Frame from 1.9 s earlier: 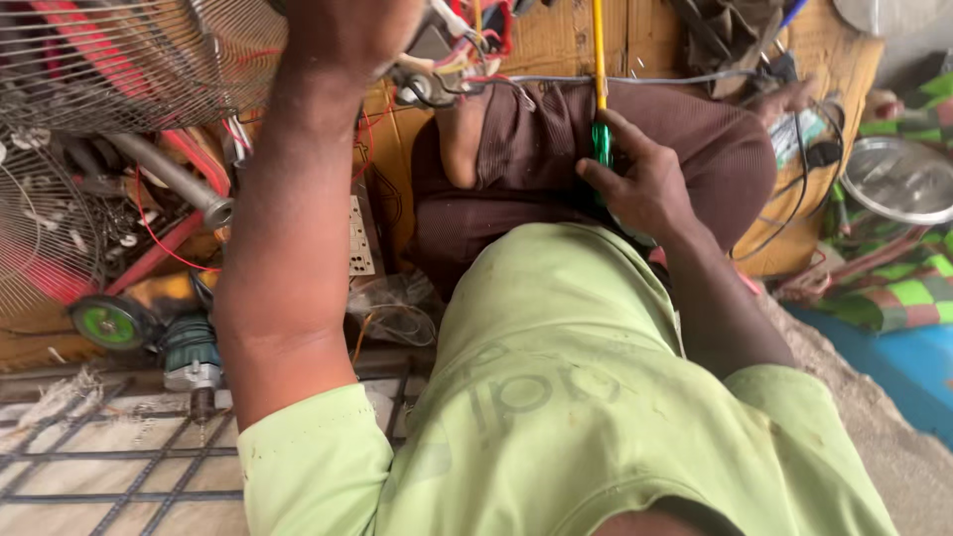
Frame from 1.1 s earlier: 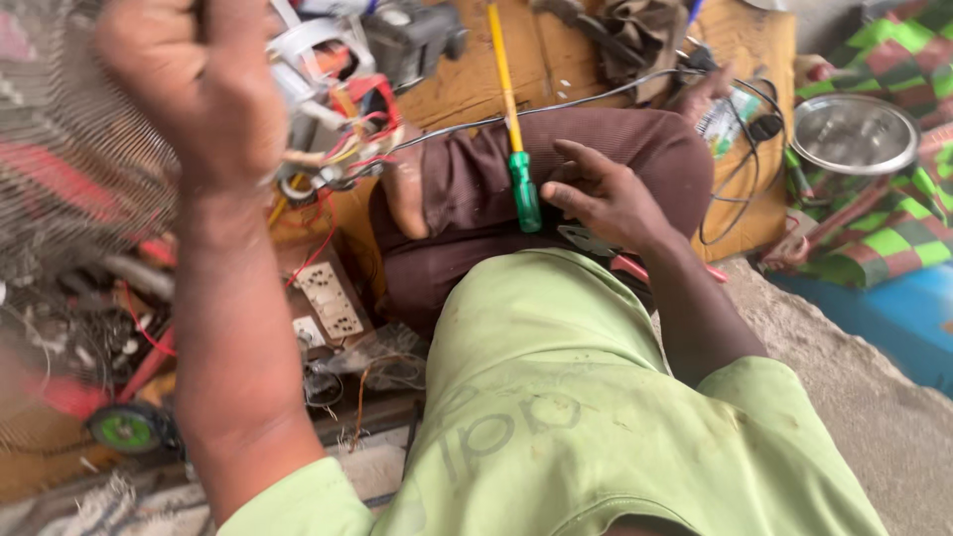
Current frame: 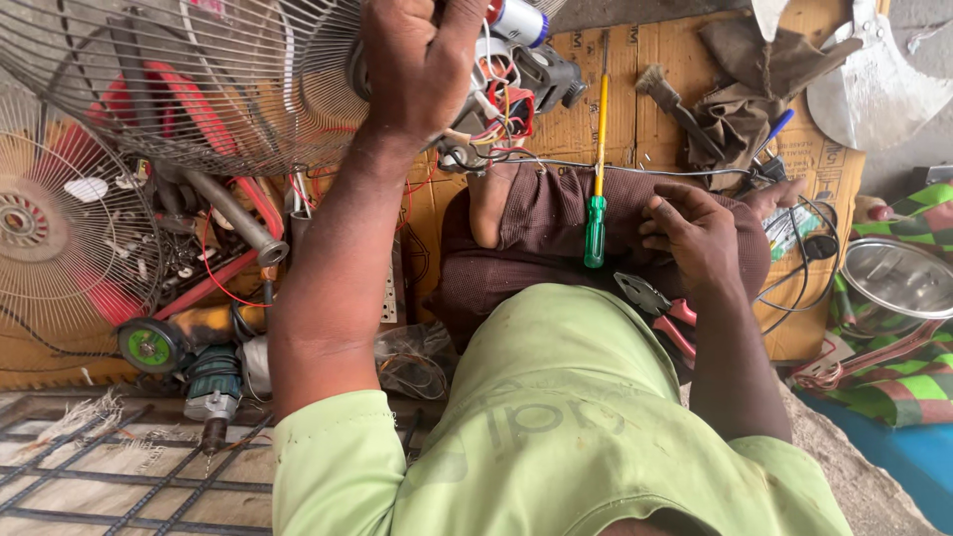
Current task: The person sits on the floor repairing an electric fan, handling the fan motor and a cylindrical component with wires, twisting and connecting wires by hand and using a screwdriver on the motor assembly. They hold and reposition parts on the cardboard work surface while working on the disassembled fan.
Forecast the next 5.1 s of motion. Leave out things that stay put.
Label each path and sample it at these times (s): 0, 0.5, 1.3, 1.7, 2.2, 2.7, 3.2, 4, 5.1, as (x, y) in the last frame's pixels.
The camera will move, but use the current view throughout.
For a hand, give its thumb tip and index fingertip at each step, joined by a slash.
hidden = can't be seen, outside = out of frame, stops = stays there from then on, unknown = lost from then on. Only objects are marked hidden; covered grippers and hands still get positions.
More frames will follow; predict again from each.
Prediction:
electric fan motor with wire guard attached: (313, 67) (338, 79) (375, 97) (381, 106) (393, 123) (399, 132) (395, 118) (386, 83) (385, 91)
white cylindrical capacitor with red end and wires: (517, 19) (541, 37) (580, 65) (597, 66) (609, 73) (614, 79) (601, 62) (585, 39) (586, 42)
right hand: (653, 201)/(653, 189) (567, 222)/(586, 158) (600, 124)/(604, 109) (614, 102)/(619, 97) (628, 105)/(628, 100) (633, 108)/(642, 108) (620, 99)/(632, 97) (604, 93)/(603, 76) (626, 90)/(613, 102)

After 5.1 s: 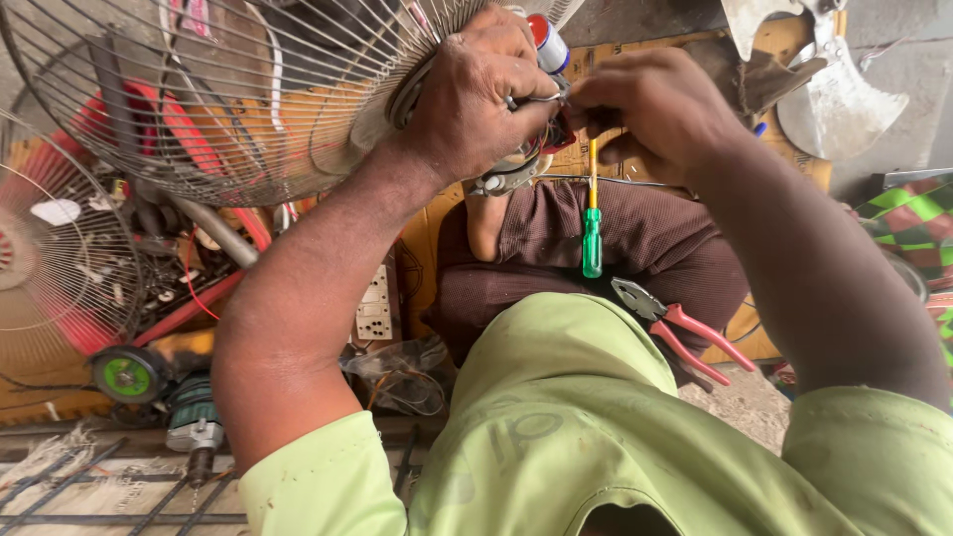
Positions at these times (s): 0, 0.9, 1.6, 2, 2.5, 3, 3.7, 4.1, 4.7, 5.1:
electric fan motor with wire guard attached: (350, 89) (350, 97) (348, 108) (343, 100) (349, 104) (356, 93) (346, 85) (349, 81) (340, 80) (331, 71)
white cylindrical capacitor with red end and wires: (546, 43) (547, 41) (552, 53) (546, 42) (552, 44) (551, 44) (543, 44) (548, 49) (571, 64) (566, 77)
left hand: (548, 99)/(547, 93) (546, 103)/(547, 95) (555, 108)/(552, 103) (552, 96)/(547, 99) (563, 105)/(555, 99) (555, 97)/(554, 97) (545, 105)/(547, 98) (558, 86)/(562, 48) (531, 77)/(539, 71) (508, 65)/(528, 61)
right hand: (586, 89)/(574, 101) (588, 100)/(580, 106) (577, 109)/(579, 105) (599, 85)/(590, 99) (577, 107)/(584, 98) (576, 127)/(584, 110) (563, 106)/(570, 99) (595, 102)/(592, 113) (600, 115)/(597, 133) (569, 87)/(541, 54)

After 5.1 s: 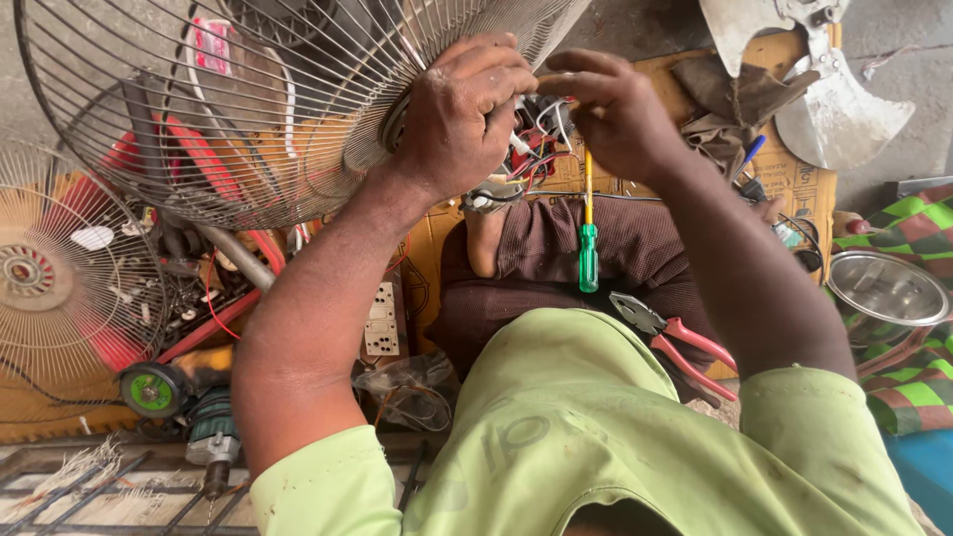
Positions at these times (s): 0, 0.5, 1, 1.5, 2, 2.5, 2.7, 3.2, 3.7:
electric fan motor with wire guard attached: (345, 104) (349, 100) (351, 102) (350, 100) (355, 109) (359, 113) (354, 112) (360, 122) (350, 129)
white cylindrical capacitor with red end and wires: (566, 101) (570, 118) (576, 139) (571, 126) (565, 113) (560, 100) (555, 100) (550, 112) (557, 100)
left hand: (510, 92)/(529, 88) (507, 86)/(534, 73) (535, 84)/(547, 65) (563, 151)/(556, 67) (555, 112)/(549, 87) (543, 114)/(546, 102) (533, 108)/(530, 75) (538, 118)/(536, 100) (523, 119)/(518, 90)
right hand: (571, 109)/(542, 80) (549, 152)/(530, 139) (589, 150)/(597, 137) (555, 111)/(565, 101) (554, 86)/(576, 91) (574, 76)/(579, 77) (577, 97)/(578, 90) (566, 111)/(554, 95) (604, 76)/(595, 71)

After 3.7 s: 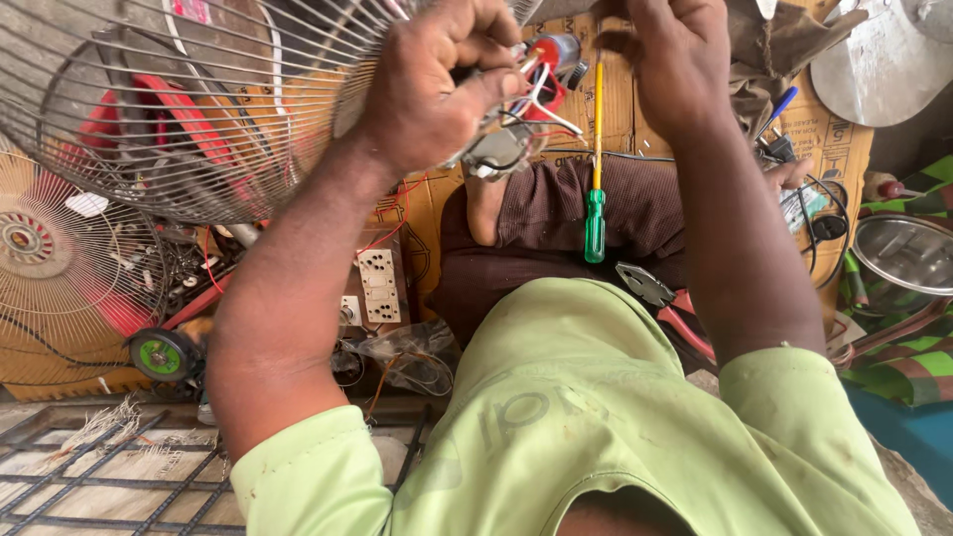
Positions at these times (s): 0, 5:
white cylindrical capacitor with red end and wires: (552, 54) (455, 32)
left hand: (518, 75)/(512, 42) (403, 147)/(409, 154)

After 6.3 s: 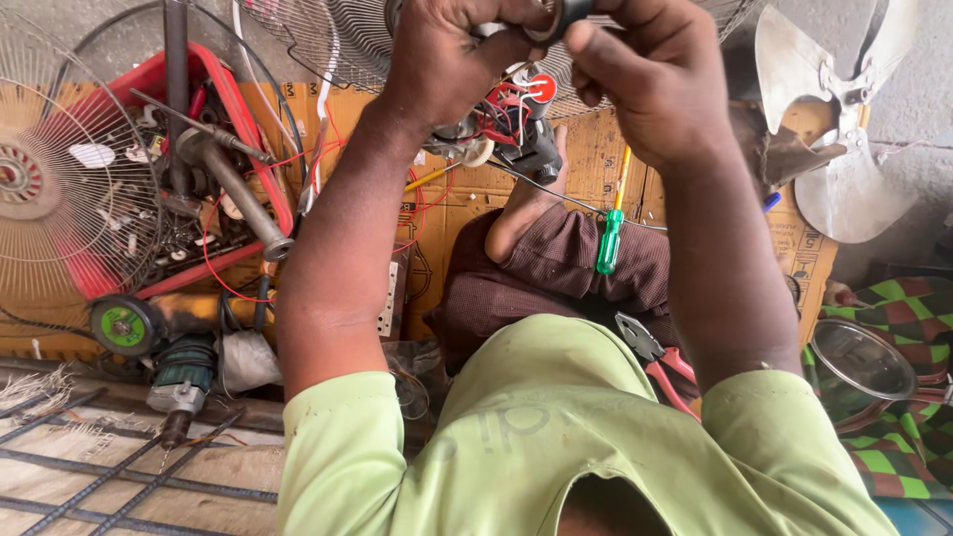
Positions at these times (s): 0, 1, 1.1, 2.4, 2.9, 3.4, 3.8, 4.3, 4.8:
roll of black electrical tape: (548, 15) (546, 51) (545, 51) (484, 30) (463, 17) (467, 14) (467, 21) (477, 15) (478, 26)
left hand: (542, 37)/(541, 31) (536, 100)/(562, 2) (537, 99)/(561, 3) (489, 55)/outside (471, 37)/outside (477, 44)/outside (479, 34)/outside (490, 7)/outside (506, 44)/outside
right hand: (586, 39)/(579, 25) (589, 58)/(595, 2) (589, 57)/(593, 9) (517, 50)/(514, 60) (492, 43)/(485, 58) (491, 39)/(483, 57) (495, 50)/(488, 63) (521, 72)/(523, 78) (552, 99)/(560, 80)

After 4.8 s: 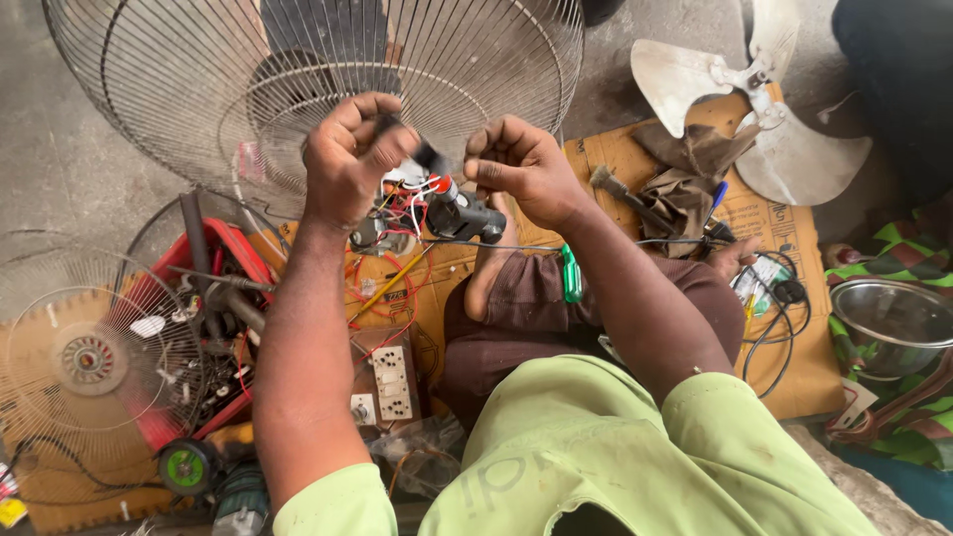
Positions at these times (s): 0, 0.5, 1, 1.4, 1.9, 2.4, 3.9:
electric fan motor with wire guard attached: (328, 92) (328, 92) (328, 92) (328, 92) (328, 92) (328, 92) (350, 95)
roll of black electrical tape: (387, 134) (414, 136) (465, 131) (460, 145) (468, 152) (452, 124) (439, 128)
left hand: (409, 140)/(399, 108) (442, 175)/(412, 96) (424, 144)/(412, 97) (438, 142)/(439, 124) (421, 116)/(426, 110) (394, 102)/(408, 100) (400, 185)/(407, 179)
right hand: (470, 167)/(471, 150) (444, 176)/(397, 155) (444, 170)/(471, 147) (451, 191)/(460, 160) (465, 191)/(465, 169) (448, 189)/(430, 171) (407, 196)/(406, 168)

